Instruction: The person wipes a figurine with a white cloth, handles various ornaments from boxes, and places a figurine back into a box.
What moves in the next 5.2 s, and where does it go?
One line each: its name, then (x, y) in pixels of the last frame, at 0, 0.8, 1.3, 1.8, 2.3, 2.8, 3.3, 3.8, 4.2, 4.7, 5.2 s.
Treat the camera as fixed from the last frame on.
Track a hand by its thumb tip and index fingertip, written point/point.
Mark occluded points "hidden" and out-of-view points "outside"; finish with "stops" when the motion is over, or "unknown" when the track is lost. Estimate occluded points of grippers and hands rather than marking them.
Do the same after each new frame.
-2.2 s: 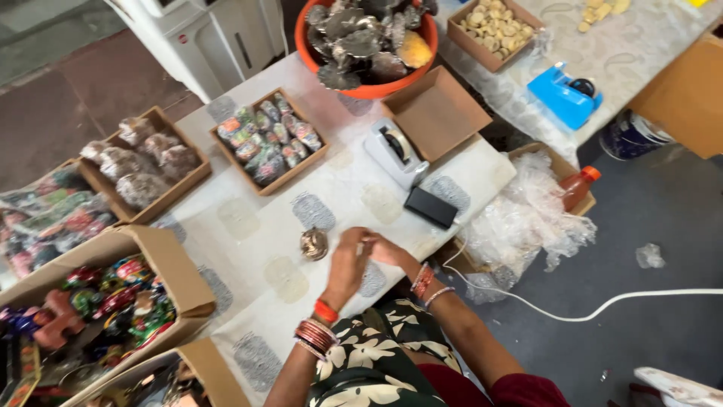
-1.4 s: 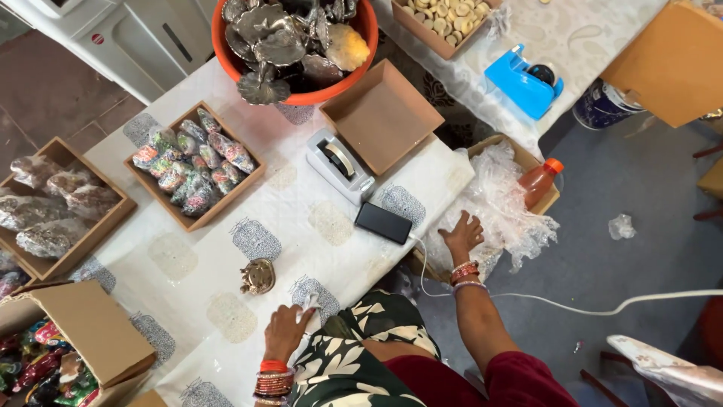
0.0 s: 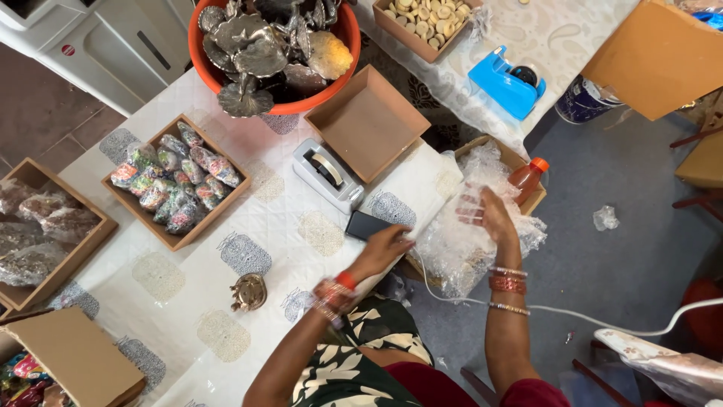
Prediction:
clear plastic wrap sheet: hidden (473, 191) (494, 161) (408, 208) (305, 287) (287, 318) (201, 389) (219, 373) (216, 375) (261, 323) (264, 323)
left hand: (412, 243)/(410, 228) (444, 190)/(442, 190) (483, 150)/(480, 150) (335, 188)/(325, 175) (216, 285)/(212, 269) (218, 318)/(206, 318) (158, 383)/(156, 365) (183, 336)/(183, 320) (204, 311)/(178, 317) (238, 316)/(211, 307) (248, 317)/(244, 311)
right hand: (484, 183)/(469, 186) (438, 226)/(450, 209) (429, 241)/(438, 218) (439, 209)/(437, 222) (328, 265)/(315, 249) (274, 317)/(259, 307) (252, 299)/(237, 284) (264, 270)/(245, 286) (231, 322)/(215, 301) (257, 258)/(257, 258) (252, 255)/(250, 253)

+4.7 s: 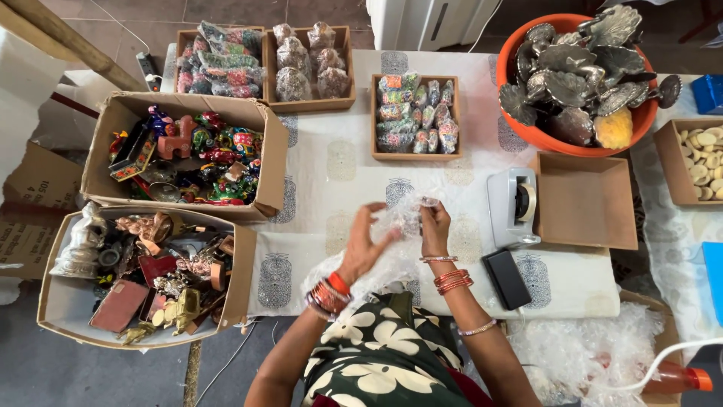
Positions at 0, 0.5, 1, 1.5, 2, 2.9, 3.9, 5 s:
clear plastic wrap sheet: (390, 249) (387, 251) (390, 245) (396, 241) (394, 237) (392, 242) (384, 245) (396, 234)
left hand: (397, 229)/(382, 206) (387, 236)/(388, 230) (352, 183)/(351, 178) (360, 188)/(353, 179) (391, 169)/(386, 158) (394, 180)/(386, 176) (375, 214)/(376, 212) (387, 225)/(376, 193)
right hand: (421, 206)/(420, 206) (422, 201)/(422, 199) (447, 201)/(451, 197) (453, 197)/(460, 190) (450, 237)/(448, 233) (417, 228)/(433, 207) (404, 210)/(404, 210) (428, 197)/(435, 188)

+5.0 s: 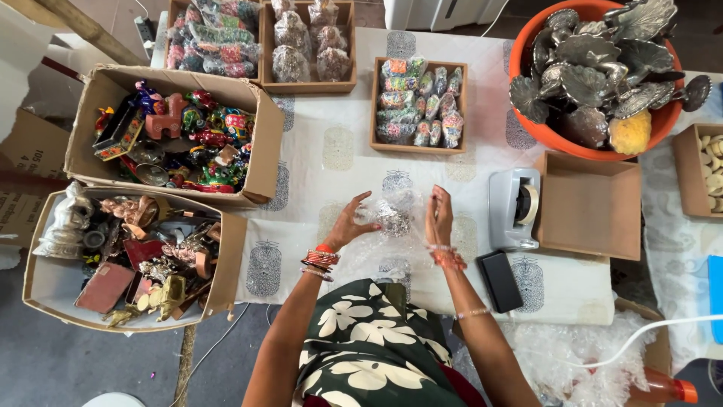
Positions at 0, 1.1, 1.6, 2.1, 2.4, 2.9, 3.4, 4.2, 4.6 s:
clear plastic wrap sheet: (390, 235) (401, 237) (397, 233) (400, 237) (400, 235) (401, 237) (397, 236) (403, 235) (407, 230)
left hand: (381, 226)/(371, 191) (393, 231)/(405, 208) (378, 250)/(375, 226) (354, 247)/(356, 218) (364, 239)/(359, 220) (370, 231)/(355, 210) (376, 240)/(359, 215) (376, 236)/(358, 219) (390, 247)/(374, 222)
right hand: (426, 198)/(434, 188) (414, 257)/(406, 254) (400, 271)/(387, 259) (391, 273)/(382, 260) (397, 265)/(394, 256) (393, 267)/(384, 252) (400, 271)/(390, 266) (434, 238)/(439, 232) (455, 212)/(459, 205)

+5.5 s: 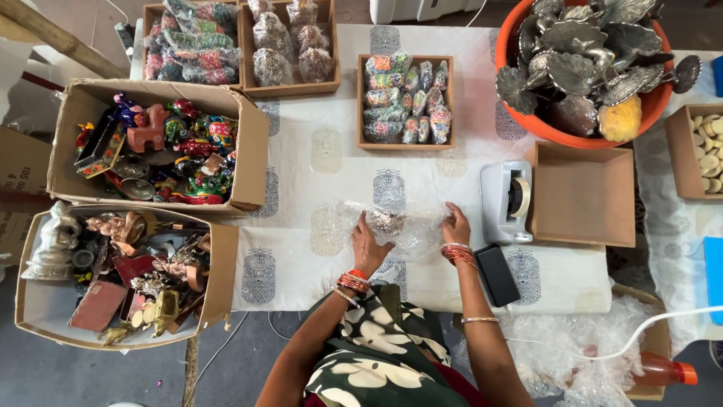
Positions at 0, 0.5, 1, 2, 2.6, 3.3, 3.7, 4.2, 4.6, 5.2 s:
small metallic figurine: (387, 222) (387, 222) (396, 220) (391, 233) (413, 237) (401, 223) (384, 222) (388, 216) stops
clear plastic wrap sheet: (404, 228) (407, 230) (403, 238) (379, 257) (402, 254) (394, 239) (382, 238) (390, 236) (385, 230) (386, 231)
left hand: (392, 246)/(361, 211) (393, 232)/(388, 211) (397, 230)/(397, 211) (392, 215)/(385, 211) (391, 241)/(395, 233) (372, 236)/(380, 227) (360, 240)/(367, 233) (366, 237)/(373, 235) (373, 243)/(364, 219) (376, 237)/(376, 220)
right hand: (445, 219)/(448, 202) (438, 210)/(447, 204) (444, 222)/(451, 214) (415, 252)/(406, 241) (403, 245)/(404, 235) (407, 230)/(399, 230) (394, 234)/(389, 240) (406, 244)/(405, 256) (393, 255)/(406, 231) (406, 242)/(419, 221)

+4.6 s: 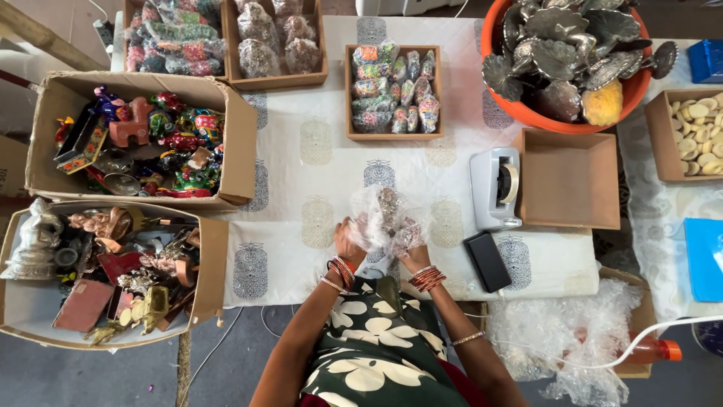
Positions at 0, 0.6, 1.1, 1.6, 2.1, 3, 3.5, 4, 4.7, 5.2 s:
clear plastic wrap sheet: (382, 223) (383, 224) (369, 221) (366, 221) (366, 215) (381, 214) (383, 218) (383, 212) (374, 212) (376, 211)
left hand: (370, 236)/(361, 213) (373, 230)/(372, 213) (380, 229)/(377, 211) (382, 233)/(373, 208) (377, 242)/(373, 222) (374, 255)/(373, 252) (389, 231)/(377, 217) (377, 211)/(371, 204) (381, 229)/(385, 221) (378, 225)/(372, 213)
right hand: (391, 247)/(402, 222) (403, 234)/(416, 213) (391, 237)/(388, 232) (383, 246)/(387, 232) (381, 236)/(383, 231) (390, 232)/(398, 202) (398, 206)/(401, 189) (395, 204)/(392, 199) (401, 207)/(389, 201) (389, 219)/(392, 217)

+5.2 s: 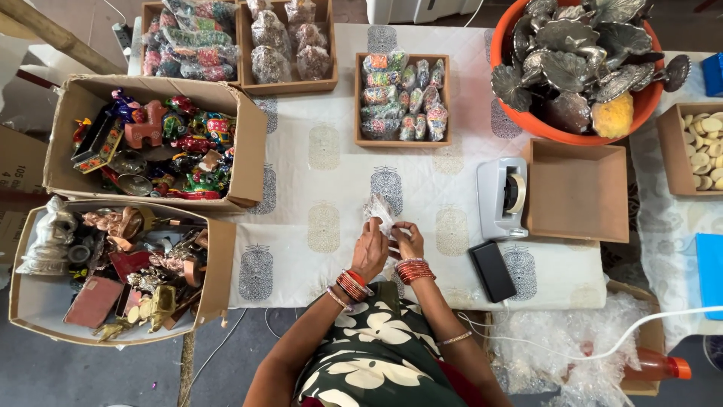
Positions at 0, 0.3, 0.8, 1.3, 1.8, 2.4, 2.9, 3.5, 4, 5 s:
small metallic figurine: (381, 216) (381, 220) (381, 220) (368, 221) (363, 215) (353, 255) (338, 235) (373, 232) (380, 217) (386, 244)
clear plastic wrap sheet: (381, 219) (381, 226) (381, 226) (369, 223) (364, 217) (354, 257) (339, 237) (372, 235) (380, 220) (386, 244)
left hand: (383, 233)/(378, 221) (374, 220)/(367, 211) (385, 216)/(364, 219) (380, 220)/(379, 213) (366, 211)/(377, 212) (373, 268)/(370, 226) (360, 245)/(345, 215) (382, 247)/(383, 212) (395, 244)/(369, 227) (368, 250)/(381, 226)
right hand: (394, 227)/(397, 225) (396, 232)/(398, 230) (397, 233)/(398, 229) (389, 231)/(387, 224) (382, 252)/(382, 237) (378, 317)/(387, 272) (382, 269)/(393, 247) (397, 258)/(403, 217) (407, 250)/(400, 230) (383, 243)/(393, 226)

